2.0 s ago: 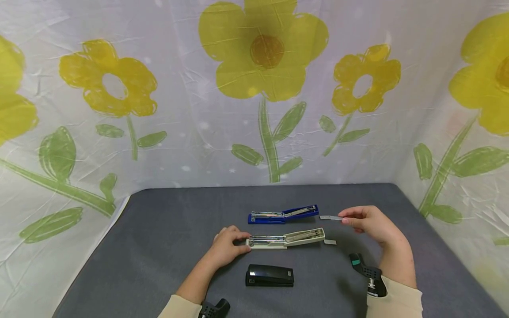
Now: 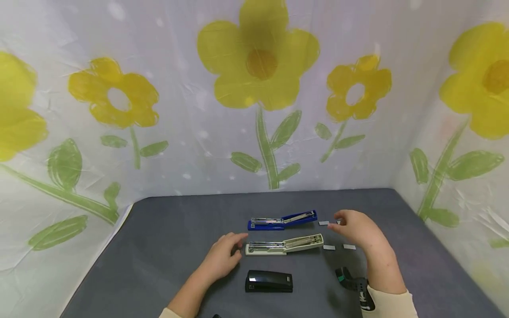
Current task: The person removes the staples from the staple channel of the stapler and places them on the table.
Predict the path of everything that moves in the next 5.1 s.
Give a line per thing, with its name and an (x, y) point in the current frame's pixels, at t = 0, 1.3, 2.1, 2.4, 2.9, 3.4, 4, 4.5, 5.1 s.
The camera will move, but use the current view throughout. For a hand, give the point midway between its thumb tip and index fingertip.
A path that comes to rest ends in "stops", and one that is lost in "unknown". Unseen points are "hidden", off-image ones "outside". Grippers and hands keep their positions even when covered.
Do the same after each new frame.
black stapler: (269, 281) (256, 280) (267, 280) (270, 281) (278, 279) (283, 279) (284, 279) (273, 281) (283, 279)
left hand: (240, 245) (242, 287) (244, 286) stops
right hand: (324, 222) (246, 278) (263, 263) (284, 260) (308, 263) (320, 270) (302, 260) (272, 274) (264, 283)

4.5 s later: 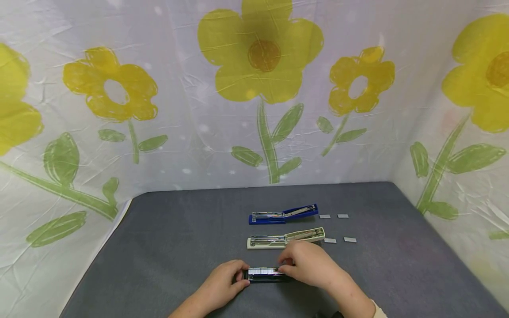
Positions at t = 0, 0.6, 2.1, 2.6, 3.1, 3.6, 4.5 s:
black stapler: (274, 275) (284, 273) (285, 273) (284, 273) (282, 274) (283, 274) (287, 272)
silver staple strip: (266, 271) (266, 271) (264, 271) (262, 272) (270, 266) (288, 258) (332, 250)
right hand: (275, 268) (266, 277) (264, 273) (259, 270) (265, 265) (287, 259) (329, 251)

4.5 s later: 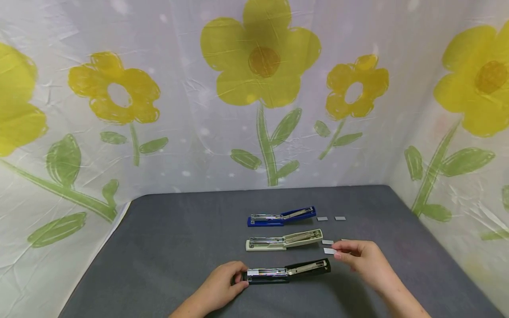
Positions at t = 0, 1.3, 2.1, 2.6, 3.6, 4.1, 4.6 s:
silver staple strip: (329, 251) (336, 270) stops
right hand: (327, 252) (333, 269) (335, 261) (324, 253) (270, 257) (257, 272) (256, 275)

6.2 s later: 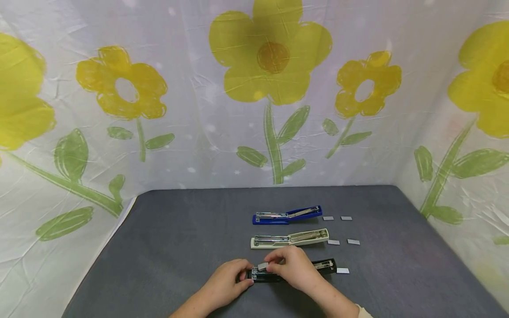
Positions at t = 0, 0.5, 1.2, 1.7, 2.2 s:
silver staple strip: (263, 266) (279, 253) (318, 248) (345, 252) (360, 262)
right hand: (260, 265) (277, 253) (314, 248) (341, 253) (356, 261)

